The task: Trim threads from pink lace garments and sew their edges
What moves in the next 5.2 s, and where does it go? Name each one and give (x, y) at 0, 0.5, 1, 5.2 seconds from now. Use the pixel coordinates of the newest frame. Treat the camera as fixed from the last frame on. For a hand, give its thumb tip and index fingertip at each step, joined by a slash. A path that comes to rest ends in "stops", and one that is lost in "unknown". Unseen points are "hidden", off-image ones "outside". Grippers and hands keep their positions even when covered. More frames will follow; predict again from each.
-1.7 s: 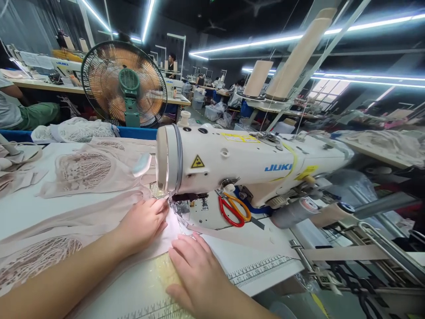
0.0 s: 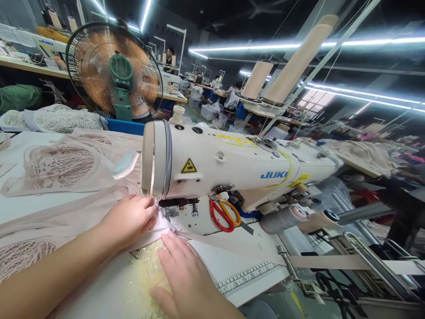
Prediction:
pink lace garment: (53, 241) (61, 240) (65, 235) (59, 186)
left hand: (151, 214)/(152, 214) (148, 249)/(155, 246) (147, 240)/(157, 237) unknown
right hand: (150, 294)/(157, 252) (152, 292)/(156, 246) (154, 290)/(156, 248) (147, 252)/(142, 249)

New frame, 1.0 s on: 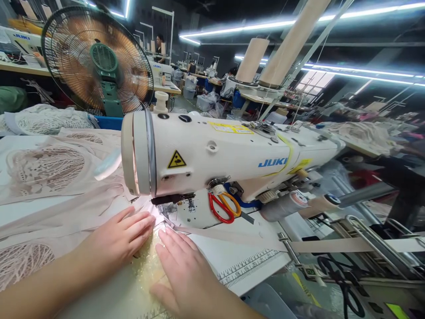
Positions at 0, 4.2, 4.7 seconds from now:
pink lace garment: (53, 244) (46, 192) (46, 192)
right hand: (155, 288)/(154, 246) (146, 251)/(141, 248) (164, 285)/(157, 270)

